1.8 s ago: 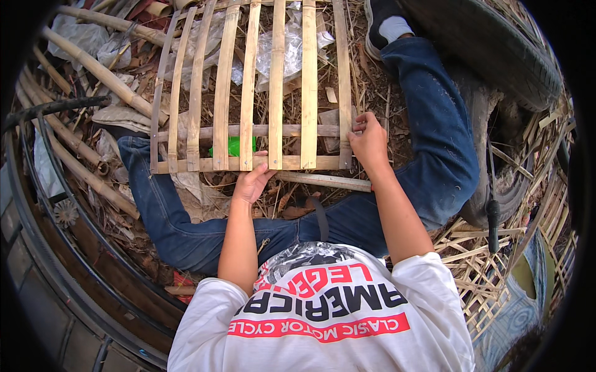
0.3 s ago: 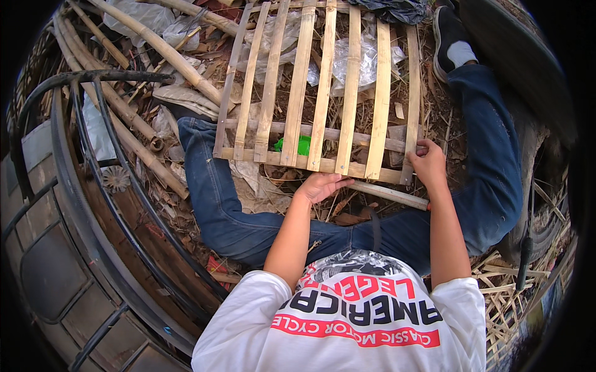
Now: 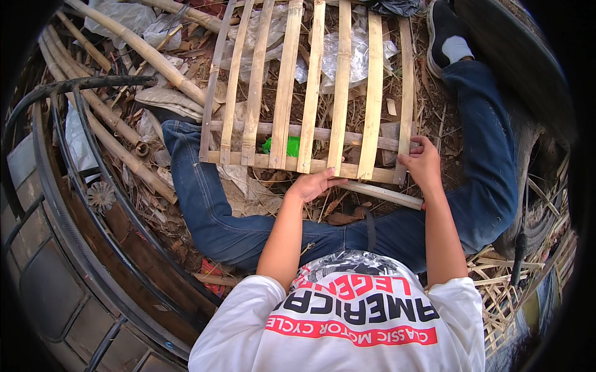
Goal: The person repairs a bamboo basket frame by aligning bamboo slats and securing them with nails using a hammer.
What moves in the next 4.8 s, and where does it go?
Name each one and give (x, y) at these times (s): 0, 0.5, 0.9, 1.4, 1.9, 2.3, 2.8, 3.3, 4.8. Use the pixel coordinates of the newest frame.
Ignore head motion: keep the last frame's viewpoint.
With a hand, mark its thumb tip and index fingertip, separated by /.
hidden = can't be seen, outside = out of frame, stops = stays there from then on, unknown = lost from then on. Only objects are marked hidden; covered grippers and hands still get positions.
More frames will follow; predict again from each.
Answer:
wooden-handled hammer: (371, 191) (371, 191) (371, 191) (371, 191) (371, 191) (371, 191) (363, 195) (353, 190) (348, 187)
left hand: (331, 170)/(342, 163) (331, 175)/(339, 165) (330, 179)/(338, 163) (332, 185)/(340, 161) (319, 191)/(330, 174) (322, 189)/(321, 168) (316, 195)/(318, 180) (317, 191)/(318, 174) (326, 196)/(318, 179)
right hand: (401, 158)/(412, 140) (402, 159)/(411, 145) (400, 158)/(410, 144) (400, 158)/(411, 142) (449, 210)/(460, 192) (468, 251)/(472, 248) (456, 250)/(460, 247) (432, 226)/(438, 220) (453, 205)/(456, 202)

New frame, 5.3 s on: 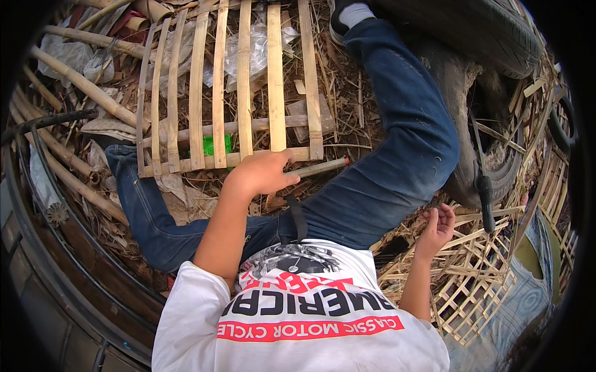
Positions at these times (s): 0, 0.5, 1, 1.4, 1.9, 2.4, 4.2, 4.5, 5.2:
wooden-handled hammer: (305, 171) (305, 171) (305, 171) (305, 171) (305, 171) (305, 171) (325, 218) (356, 219) (343, 158)
left hand: (293, 179)/(286, 160) (270, 165)/(265, 148) (307, 130)/(303, 116) (314, 127)/(312, 115) (315, 125)/(315, 118) stops
right hand: (433, 207)/(440, 198) (328, 120)/(332, 113) (324, 119)/(327, 119) (324, 120)/(326, 118) (324, 121)/(323, 117) (327, 124)/(326, 115) (308, 222)/(307, 217) (356, 230)/(371, 225) (338, 141)/(336, 164)

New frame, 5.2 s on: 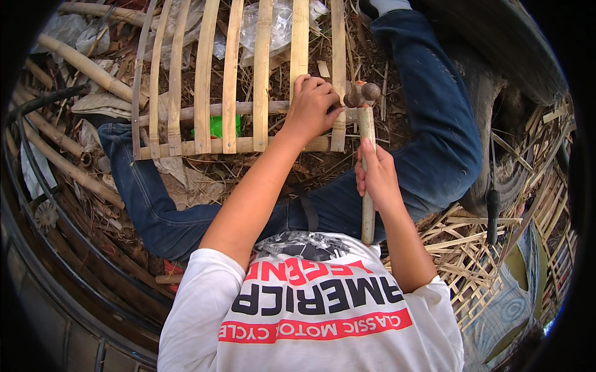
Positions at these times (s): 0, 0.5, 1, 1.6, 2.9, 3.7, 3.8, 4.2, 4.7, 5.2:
right hand: (366, 137)/(359, 161) (366, 143)/(359, 167) (367, 142)/(359, 167) (370, 144)/(362, 169) (371, 143)/(361, 169) (372, 147)/(362, 170) (374, 146)/(363, 169) (369, 146)/(361, 171) (376, 144)/(364, 171) (375, 146)/(363, 170)

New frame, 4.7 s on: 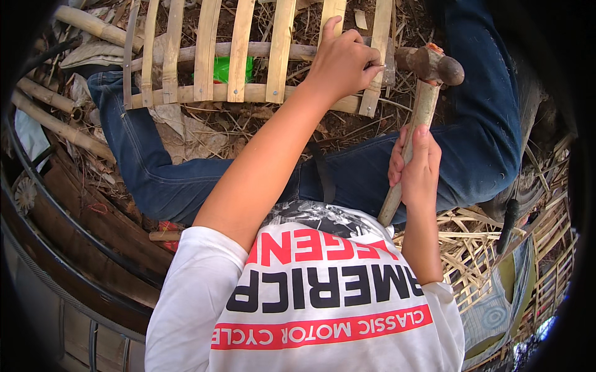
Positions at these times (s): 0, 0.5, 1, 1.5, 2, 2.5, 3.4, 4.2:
wooden-handled hammer: (417, 130) (409, 131) (411, 126) (419, 130) (412, 129) (404, 126) (409, 128) hidden
left hand: (376, 68)/(372, 61) (376, 68)/(371, 62) (377, 67)/(370, 62) (375, 67)/(371, 60) (376, 68)/(372, 61) (377, 66)/(373, 59) (376, 71)/(371, 58) (376, 87)/(378, 44)

